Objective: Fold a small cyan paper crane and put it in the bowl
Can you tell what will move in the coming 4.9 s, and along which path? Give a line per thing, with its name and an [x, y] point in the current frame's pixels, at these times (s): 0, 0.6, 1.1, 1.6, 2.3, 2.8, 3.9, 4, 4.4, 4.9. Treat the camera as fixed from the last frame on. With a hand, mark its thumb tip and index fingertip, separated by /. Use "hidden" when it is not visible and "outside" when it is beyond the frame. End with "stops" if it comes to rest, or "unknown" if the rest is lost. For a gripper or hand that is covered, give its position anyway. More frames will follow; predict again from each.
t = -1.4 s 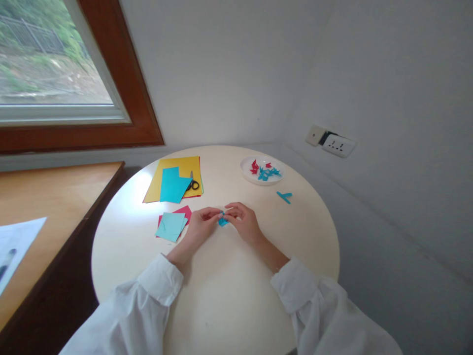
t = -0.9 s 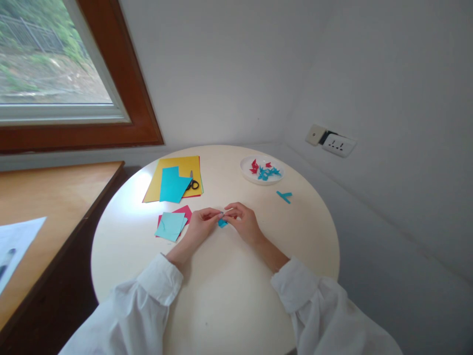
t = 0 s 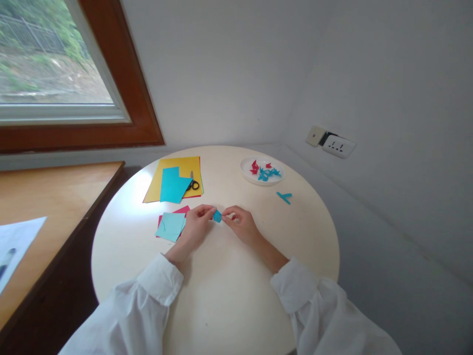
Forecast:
right hand: [222, 217]/[221, 217] [226, 213]/[225, 215] [228, 211]/[227, 212] [228, 211]/[228, 212] [225, 212]/[227, 210] [225, 213]/[224, 211] [224, 214]/[227, 213] [223, 215]/[226, 214] [219, 219]/[221, 214] [227, 210]/[228, 208]

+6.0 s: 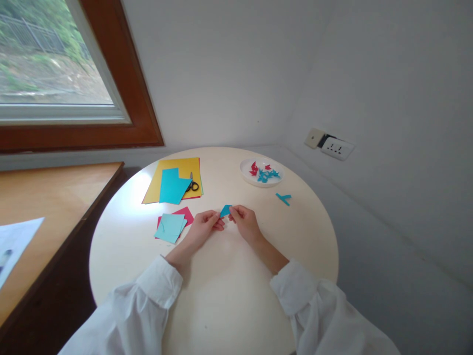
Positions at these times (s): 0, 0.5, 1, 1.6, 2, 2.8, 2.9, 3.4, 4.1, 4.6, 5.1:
left hand: [222, 213]/[224, 221] [224, 217]/[225, 229] [223, 218]/[221, 228] [223, 218]/[221, 229] [220, 212]/[221, 207] [224, 216]/[224, 211] [224, 216]/[224, 211] [223, 218]/[223, 214] stops
right hand: [230, 208]/[230, 217] [229, 209]/[229, 215] [228, 210]/[227, 214] [228, 211]/[229, 219] [226, 212]/[228, 220] [227, 212]/[228, 221] [227, 212]/[227, 219] [226, 211]/[228, 220] [225, 215]/[227, 210] stops

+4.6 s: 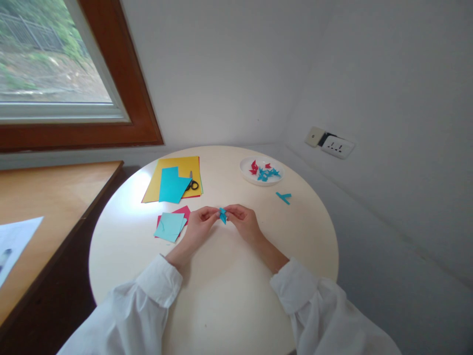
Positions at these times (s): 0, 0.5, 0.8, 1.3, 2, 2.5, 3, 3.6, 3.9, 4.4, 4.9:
folded cyan paper: [223, 215] [223, 215] [223, 215] [222, 214] [223, 213] [224, 211] [223, 216] [222, 215] [222, 208] [225, 205] [226, 203]

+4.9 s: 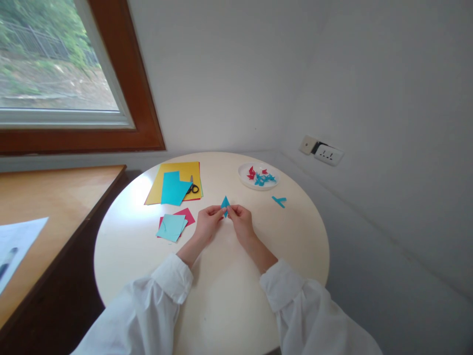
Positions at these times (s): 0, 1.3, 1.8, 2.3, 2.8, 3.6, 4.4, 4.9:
right hand: [227, 207]/[226, 210] [233, 203]/[237, 214] [232, 204]/[232, 208] [229, 206]/[231, 202] [226, 210]/[226, 210] stops

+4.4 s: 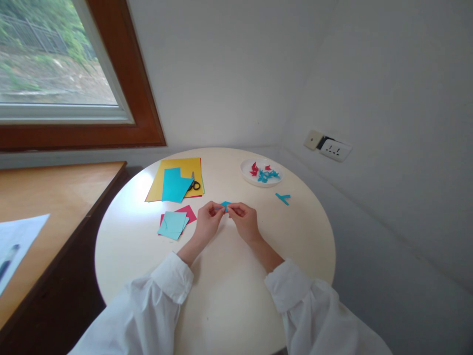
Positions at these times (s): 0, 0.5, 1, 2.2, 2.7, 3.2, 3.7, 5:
left hand: [224, 209]/[223, 210] [225, 209]/[223, 210] [225, 208]/[215, 208] [223, 206]/[222, 211] [222, 206]/[221, 213] [226, 206]/[227, 207] [220, 203]/[221, 200] [224, 210]/[224, 210]
right hand: [227, 208]/[226, 209] [227, 208]/[227, 207] [228, 207]/[234, 205] [227, 205]/[231, 198] [227, 204]/[229, 205] [227, 206]/[229, 208] [223, 209]/[225, 212] [222, 210]/[224, 212]

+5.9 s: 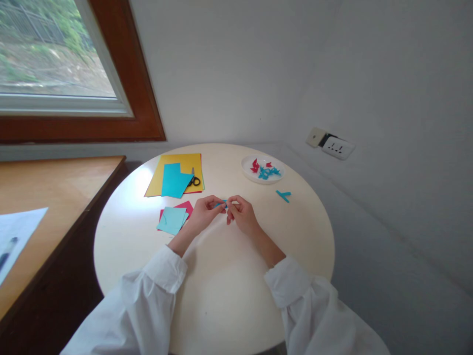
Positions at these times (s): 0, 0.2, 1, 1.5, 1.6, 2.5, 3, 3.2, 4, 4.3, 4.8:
left hand: [228, 206]/[226, 206] [226, 205]/[224, 205] [227, 207]/[226, 208] [227, 206]/[224, 205] [227, 205]/[224, 206] [226, 204]/[218, 203] [227, 204]/[219, 201] [229, 205]/[224, 202] [232, 209]/[229, 216] [231, 208]/[231, 215] [229, 207]/[226, 213]
right hand: [227, 202]/[227, 205] [227, 204]/[228, 203] [228, 205]/[228, 206] [228, 205]/[228, 205] [228, 205]/[228, 205] [227, 204]/[234, 200] [227, 204]/[228, 207] [228, 204]/[230, 209] [227, 200]/[232, 214] stops

